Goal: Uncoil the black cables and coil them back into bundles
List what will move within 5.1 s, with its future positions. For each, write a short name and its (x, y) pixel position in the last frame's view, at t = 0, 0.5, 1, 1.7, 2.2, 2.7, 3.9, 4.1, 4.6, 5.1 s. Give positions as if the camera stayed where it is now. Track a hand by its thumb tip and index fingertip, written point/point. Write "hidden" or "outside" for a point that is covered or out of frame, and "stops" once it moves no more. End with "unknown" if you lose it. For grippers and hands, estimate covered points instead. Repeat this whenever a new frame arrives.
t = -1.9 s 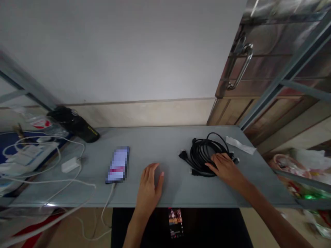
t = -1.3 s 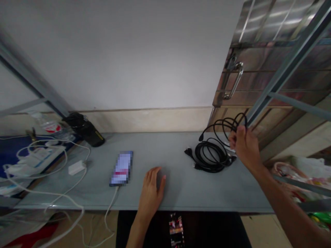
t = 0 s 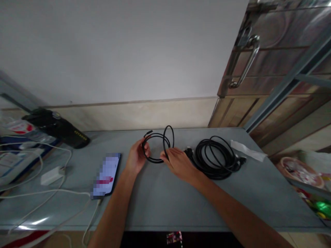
black coiled cable: (158, 146) (161, 142) (173, 135) (170, 137) (157, 146) (160, 149) (161, 162) stops
left hand: (146, 138)/(149, 138) (138, 137)/(143, 136) (127, 140)/(130, 137) (132, 138)/(136, 135) (145, 140)/(151, 136) (147, 141)/(156, 137) (159, 149)/(156, 141) (160, 150)/(159, 145) (147, 141)/(151, 143) (132, 138)/(142, 142)
right hand: (160, 157)/(162, 158) (198, 127)/(193, 132) (225, 115)/(217, 121) (213, 121)/(205, 126) (159, 163)/(154, 159) (158, 166)/(152, 161) (169, 154)/(167, 142) (170, 154)/(165, 145) (168, 155)/(164, 144) (209, 171)/(209, 155)

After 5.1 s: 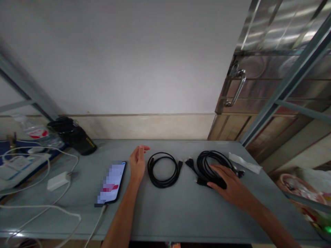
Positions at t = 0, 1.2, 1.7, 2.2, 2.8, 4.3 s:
black coiled cable: (216, 167) hidden (230, 106) (166, 124) (160, 126) (184, 120)
left hand: (142, 145)/(149, 150) (152, 148)/(152, 151) (160, 152)/(154, 145) (168, 159)/(161, 144) (156, 155)/(164, 147) (139, 147)/(144, 146)

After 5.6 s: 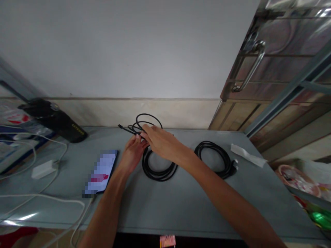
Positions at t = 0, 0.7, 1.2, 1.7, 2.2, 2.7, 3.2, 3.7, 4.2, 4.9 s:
black coiled cable: (160, 164) (160, 164) (160, 164) (160, 164) (160, 164) (160, 164) (160, 164) (160, 164) (164, 164) (157, 157)
black coiled cable: (144, 128) (144, 134) (150, 143) (142, 147) (153, 147) (158, 153) (160, 158) (160, 159) (161, 158) (155, 152)
black coiled cable: (214, 158) (214, 158) (214, 158) (214, 158) (214, 158) (214, 158) (214, 158) (214, 158) (214, 158) (234, 169)
left hand: (141, 134)/(145, 137) (129, 130)/(143, 134) unknown
right hand: (144, 138)/(141, 134) (150, 136)/(139, 131) (124, 169)/(139, 161) (149, 153)/(147, 155) (168, 144)/(164, 148) (175, 162)/(170, 159) (171, 170)/(166, 153) (172, 162)/(175, 152) (208, 181)/(209, 172) (220, 179)/(218, 178)

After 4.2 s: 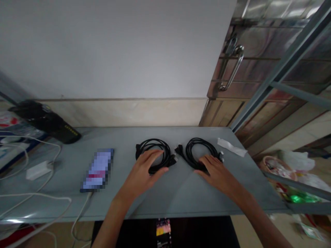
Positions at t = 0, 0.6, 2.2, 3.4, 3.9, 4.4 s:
black coiled cable: (155, 156) (151, 153) (148, 154) stops
black coiled cable: (154, 153) (148, 149) (147, 151) stops
black coiled cable: (202, 153) (211, 157) hidden (236, 146) (231, 157) (223, 176)
left hand: (164, 167)/(164, 153) (155, 166)/(158, 156) (181, 184)/(186, 172) (181, 172)/(183, 167) (196, 193)/(189, 168) (194, 189)/(191, 166)
right hand: (197, 171)/(198, 164) (206, 169)/(205, 168) unknown

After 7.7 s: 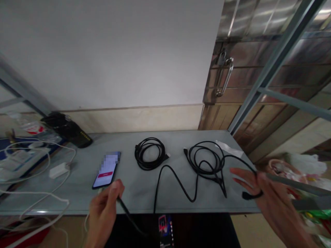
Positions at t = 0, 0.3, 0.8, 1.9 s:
black coiled cable: (184, 189) (171, 194) (165, 199) (166, 186)
left hand: (119, 181)/(115, 201) (162, 173)/(156, 190) (173, 198)/(160, 169) (149, 176)/(151, 195)
right hand: (255, 175)/(241, 177) (184, 202)/(176, 194) (176, 185)/(174, 199) (171, 176)/(181, 187)

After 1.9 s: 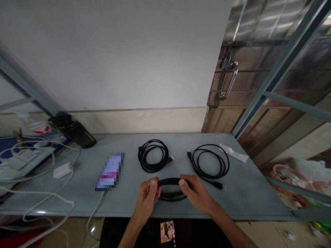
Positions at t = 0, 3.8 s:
black coiled cable: (172, 189) (153, 155)
left hand: (154, 178)/(156, 198) (156, 203)/(158, 185)
right hand: (177, 179)/(186, 191) (202, 177)/(203, 177)

